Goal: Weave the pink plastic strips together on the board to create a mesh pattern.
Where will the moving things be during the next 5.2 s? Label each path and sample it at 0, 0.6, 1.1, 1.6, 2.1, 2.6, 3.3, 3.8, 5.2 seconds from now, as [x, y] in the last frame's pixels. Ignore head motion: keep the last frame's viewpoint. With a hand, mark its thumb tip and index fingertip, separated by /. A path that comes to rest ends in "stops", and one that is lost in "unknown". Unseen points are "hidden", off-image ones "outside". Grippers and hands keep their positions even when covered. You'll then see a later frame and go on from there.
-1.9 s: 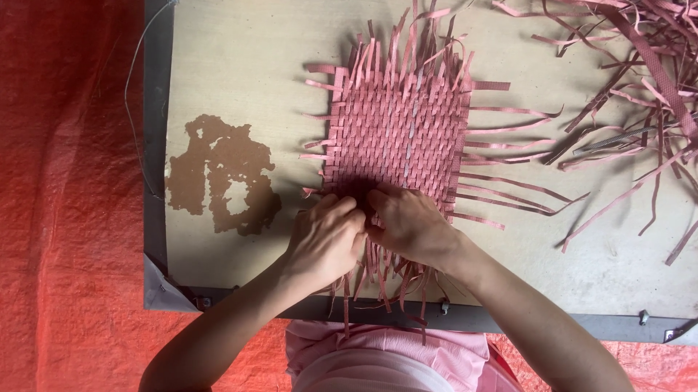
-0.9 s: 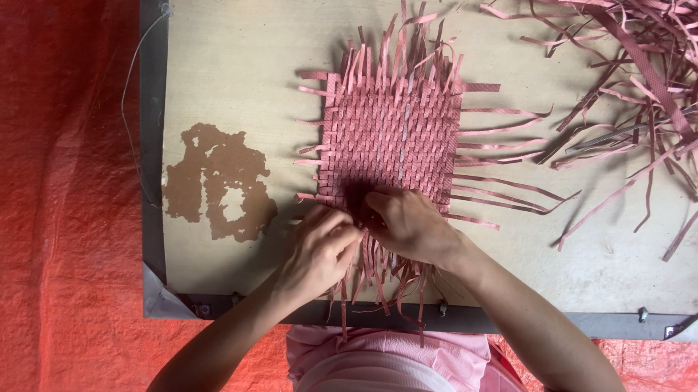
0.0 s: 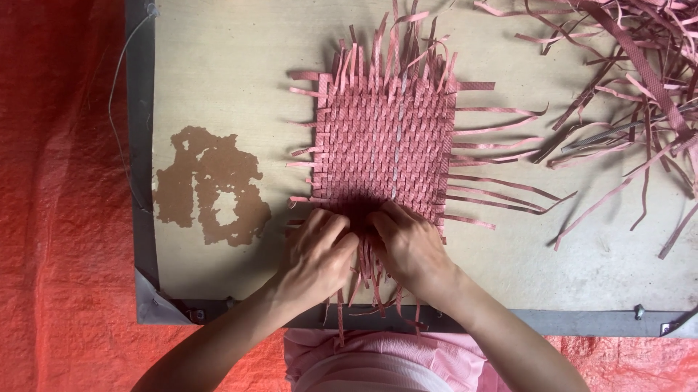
left hand: [345, 241]/[348, 251] [349, 242]/[347, 249] [349, 233]/[350, 230] [335, 239]/[339, 238] [351, 251]/[348, 254] [346, 242]/[346, 247] [325, 254]/[329, 244] [314, 245]/[319, 237] [327, 262]/[334, 261]
right hand: [372, 234]/[372, 229] [368, 230]/[378, 222] [372, 236]/[372, 222] [355, 239]/[360, 237] [367, 229]/[369, 222] [369, 234]/[370, 233] [365, 223]/[367, 216] [363, 218]/[364, 215] [362, 266]/[356, 268]

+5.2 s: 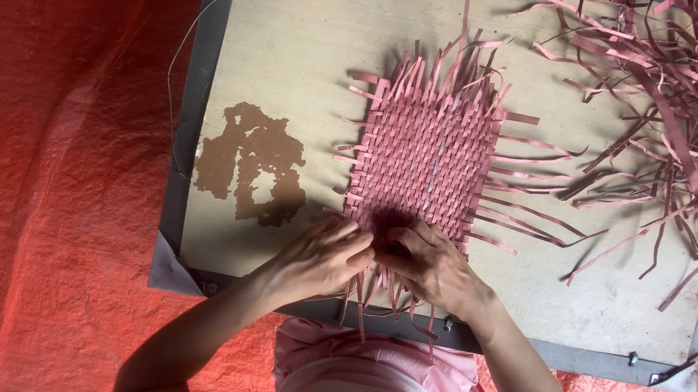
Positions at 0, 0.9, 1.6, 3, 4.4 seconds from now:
left hand: [354, 254]/[362, 254] [330, 265]/[363, 260] [373, 260]/[379, 252] [362, 251]/[351, 270] [371, 242]/[369, 252]
right hand: [389, 263]/[383, 264] [395, 264]/[383, 263] [387, 273]/[381, 262] [387, 255]/[374, 237] [383, 246]/[379, 237]

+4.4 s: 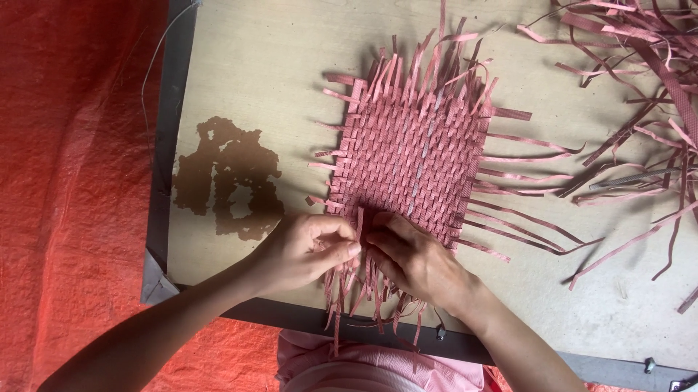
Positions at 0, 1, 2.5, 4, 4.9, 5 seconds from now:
left hand: [354, 250]/[353, 259] [380, 74]/[394, 50] [305, 92]/[306, 76] [292, 95]/[300, 93] [294, 89]/[296, 91] [291, 89]/[294, 93]
right hand: [368, 253]/[364, 243] [368, 262]/[360, 261] [434, 266]/[430, 249] [415, 281]/[411, 242] stops

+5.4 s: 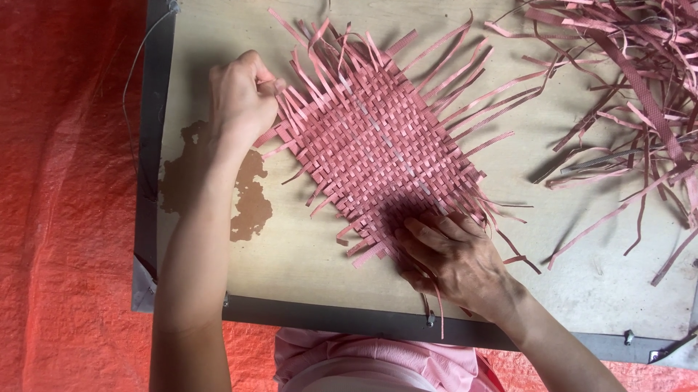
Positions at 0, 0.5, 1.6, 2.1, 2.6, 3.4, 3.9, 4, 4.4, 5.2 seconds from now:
woven pink plastic strip mat: [378, 159] [381, 158] [378, 160] [380, 162] [384, 163] [387, 163] [388, 161] [388, 159] [393, 157] [383, 158]
left hand: [255, 91]/[272, 92] [260, 94]/[273, 91] [282, 84]/[280, 76] [270, 100]/[277, 94] [273, 87]/[275, 99] [273, 81]/[277, 89] [273, 78]/[280, 82] [273, 80]/[281, 87] [292, 83]/[299, 79] [274, 120]/[268, 112]
right hand: [402, 269]/[396, 234] [422, 258]/[418, 236] [436, 251]/[404, 237] [391, 261]/[389, 226] [409, 267]/[385, 234] [407, 269]/[387, 234] [403, 270]/[383, 233] [419, 298]/[397, 231] [428, 255]/[420, 237] [444, 316]/[420, 235]

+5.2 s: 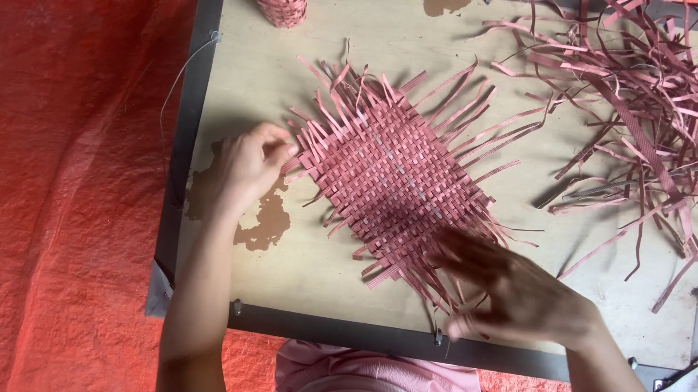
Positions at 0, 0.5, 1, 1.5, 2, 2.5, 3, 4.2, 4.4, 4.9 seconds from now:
woven pink plastic strip mat: [394, 184] [398, 204] [395, 211] [398, 216] stops
left hand: [296, 145]/[290, 138] [307, 231]/[306, 230] [316, 269]/[308, 264] [306, 263]/[309, 211] [314, 263]/[323, 216] [319, 265]/[327, 217] [318, 270]/[323, 217] [323, 259]/[329, 221] stops
right hand: [449, 333]/[426, 256] [436, 253]/[437, 205] [425, 245]/[420, 204] [339, 275]/[331, 257] [346, 271]/[343, 247] [344, 269]/[338, 244] [341, 265]/[337, 239] [338, 267]/[336, 234] [339, 269]/[336, 234] [338, 265]/[338, 224]

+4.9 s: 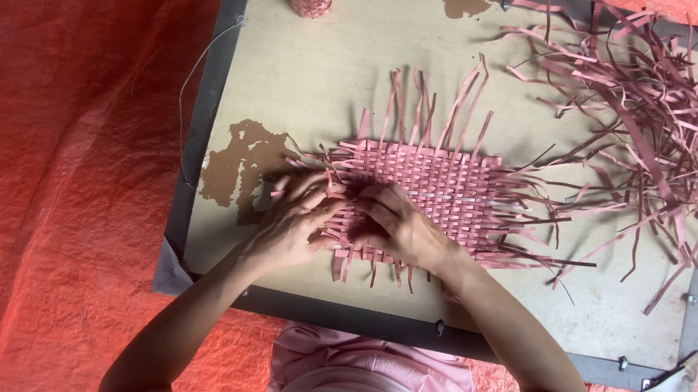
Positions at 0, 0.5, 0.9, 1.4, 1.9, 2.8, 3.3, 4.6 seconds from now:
left hand: [338, 246]/[342, 206] [340, 245]/[342, 197] [330, 224]/[322, 195] [338, 214]/[324, 203] [323, 203]/[318, 204] [322, 208]/[331, 210] [362, 227]/[361, 228] [351, 267]/[345, 231]
right hand: [354, 248]/[357, 208] [351, 236]/[360, 196] [349, 236]/[360, 196] [353, 235]/[364, 199] [351, 237]/[364, 199] [351, 237]/[362, 199] [352, 231]/[364, 204] [362, 224]/[369, 224]

